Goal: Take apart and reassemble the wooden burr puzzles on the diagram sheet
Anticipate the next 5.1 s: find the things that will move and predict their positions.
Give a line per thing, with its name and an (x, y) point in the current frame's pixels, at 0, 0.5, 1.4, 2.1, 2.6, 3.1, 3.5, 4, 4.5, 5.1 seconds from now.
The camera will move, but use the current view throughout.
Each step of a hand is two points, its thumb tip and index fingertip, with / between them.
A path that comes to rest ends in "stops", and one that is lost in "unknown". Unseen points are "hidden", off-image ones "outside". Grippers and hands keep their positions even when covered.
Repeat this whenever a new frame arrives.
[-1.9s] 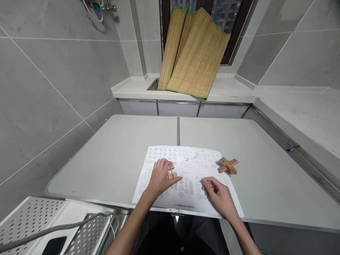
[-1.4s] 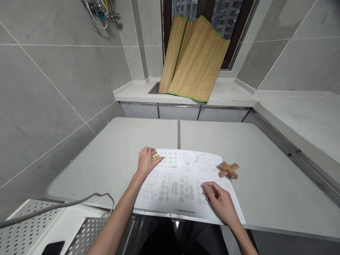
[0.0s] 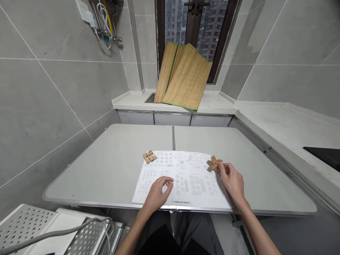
brown flat-slat wooden cross puzzle: (215, 164) (192, 173) (183, 179) (184, 179) (181, 176) (182, 181) (183, 181) (184, 179) (184, 179) (186, 176)
left hand: (173, 183)/(175, 183) (186, 185)/(179, 171) (186, 193)/(181, 171) (186, 193)/(182, 171) (186, 191)/(181, 168) (188, 195)/(183, 171) (188, 195)/(183, 173) (189, 190)/(185, 169) (184, 179)/(185, 178) (184, 182)/(184, 177)
right hand: (220, 164)/(220, 167) (201, 172)/(197, 170) (191, 179)/(189, 177) (192, 179)/(190, 178) (193, 178)/(191, 176) (188, 177)/(193, 187) (189, 177)/(194, 188) (190, 175)/(190, 179) (189, 176)/(189, 180) (192, 175)/(191, 176)

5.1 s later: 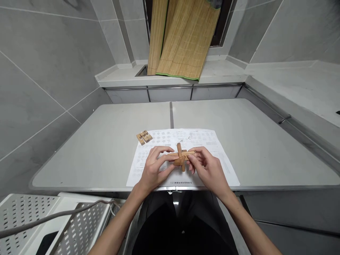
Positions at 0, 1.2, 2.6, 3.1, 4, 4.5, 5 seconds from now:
brown flat-slat wooden cross puzzle: (181, 157) (175, 175) (175, 176) (156, 165) (160, 167) (170, 166) (170, 166)
left hand: (179, 164)/(178, 159) (182, 197)/(179, 158) (178, 189)/(178, 158) (154, 176)/(145, 149) (163, 179)/(157, 149) (175, 174)/(176, 160) (175, 172)/(176, 163)
right hand: (189, 155)/(188, 156) (189, 178)/(182, 177) (174, 187)/(179, 156) (171, 166)/(177, 145) (167, 170)/(163, 169) (180, 164)/(177, 164) (180, 165)/(177, 165)

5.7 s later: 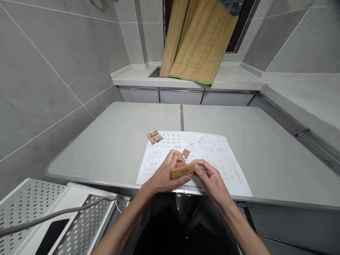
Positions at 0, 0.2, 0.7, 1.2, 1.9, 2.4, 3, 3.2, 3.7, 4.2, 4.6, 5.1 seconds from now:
brown flat-slat wooden cross puzzle: (183, 169) (185, 169) (183, 160) (183, 159) (185, 158) (160, 155) (156, 154) stops
left hand: (190, 178)/(185, 168) (188, 177)/(182, 164) (176, 155)/(173, 159) (181, 149)/(183, 153) (189, 163)/(194, 152) (161, 164)/(154, 149) (147, 160)/(141, 150) (142, 157)/(139, 151) (157, 163)/(151, 151) (147, 152)/(143, 148) (142, 153)/(140, 160) (145, 153)/(140, 163)
right hand: (195, 165)/(190, 166) (198, 166)/(193, 169) (200, 155)/(197, 155) (196, 156)/(194, 154) (200, 160)/(196, 155) (199, 162)/(196, 157) (220, 166)/(217, 163) (231, 166)/(228, 163) stops

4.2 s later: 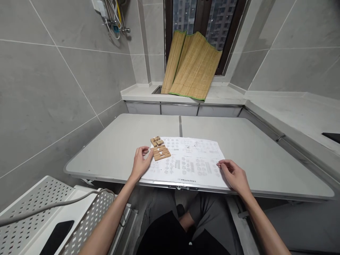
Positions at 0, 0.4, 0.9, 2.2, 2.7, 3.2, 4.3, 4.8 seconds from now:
small light wooden block burr puzzle: (157, 142) (157, 142) (157, 142) (157, 142) (157, 142) (157, 142) (172, 144) (199, 167)
left hand: (152, 152)/(149, 149) (149, 151)/(147, 158) (151, 152)/(147, 160) (151, 152)/(148, 160) (151, 152)/(147, 160) (155, 146)/(152, 148) (178, 151)/(176, 139) (206, 180)/(205, 160)

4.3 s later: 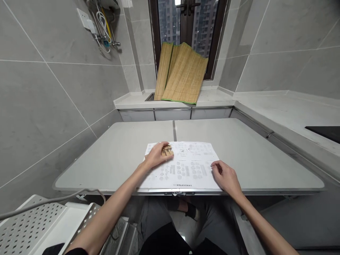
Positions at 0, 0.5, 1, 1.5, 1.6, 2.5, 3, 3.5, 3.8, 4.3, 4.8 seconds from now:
small light wooden block burr puzzle: (167, 150) (194, 171) (193, 171) (191, 171) (191, 171) (185, 170) stops
left hand: (173, 157)/(170, 145) (202, 184)/(199, 163) (197, 184)/(191, 165) (192, 181)/(187, 163) (192, 182)/(187, 164) (193, 182)/(187, 165) (193, 186)/(189, 167) (192, 180)/(185, 165) (192, 180)/(185, 164) (190, 176)/(189, 167) (186, 170)/(189, 165)
right hand: (215, 167)/(213, 168) (214, 166)/(212, 167) (214, 167)/(211, 168) (199, 178)/(201, 174) (196, 180)/(200, 177) (192, 170)/(190, 169) (192, 170)/(191, 169) (198, 165)/(198, 166) (193, 173)/(195, 170) (193, 170)/(191, 168) (191, 172)/(189, 170)

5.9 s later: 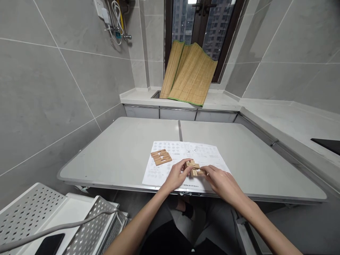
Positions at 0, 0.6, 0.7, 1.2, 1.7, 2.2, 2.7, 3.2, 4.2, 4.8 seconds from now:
small light wooden block burr puzzle: (194, 169) (196, 172) (196, 172) (195, 171) (196, 169) (212, 149) (217, 150) stops
left hand: (193, 166)/(194, 161) (202, 183)/(199, 164) (204, 188)/(200, 165) (202, 185)/(198, 163) (199, 183)/(197, 159) (194, 177)/(194, 167) (193, 175)/(195, 171) (193, 172)/(195, 171) (164, 156)/(158, 160) (165, 152)/(164, 157)
right hand: (204, 174)/(201, 173) (204, 174)/(201, 172) (204, 174)/(200, 173) (203, 170)/(199, 167) (202, 166)/(202, 177) (216, 146)/(216, 154) (221, 146)/(222, 154) (207, 160)/(211, 170) (198, 166)/(203, 172) (168, 169)/(169, 169)

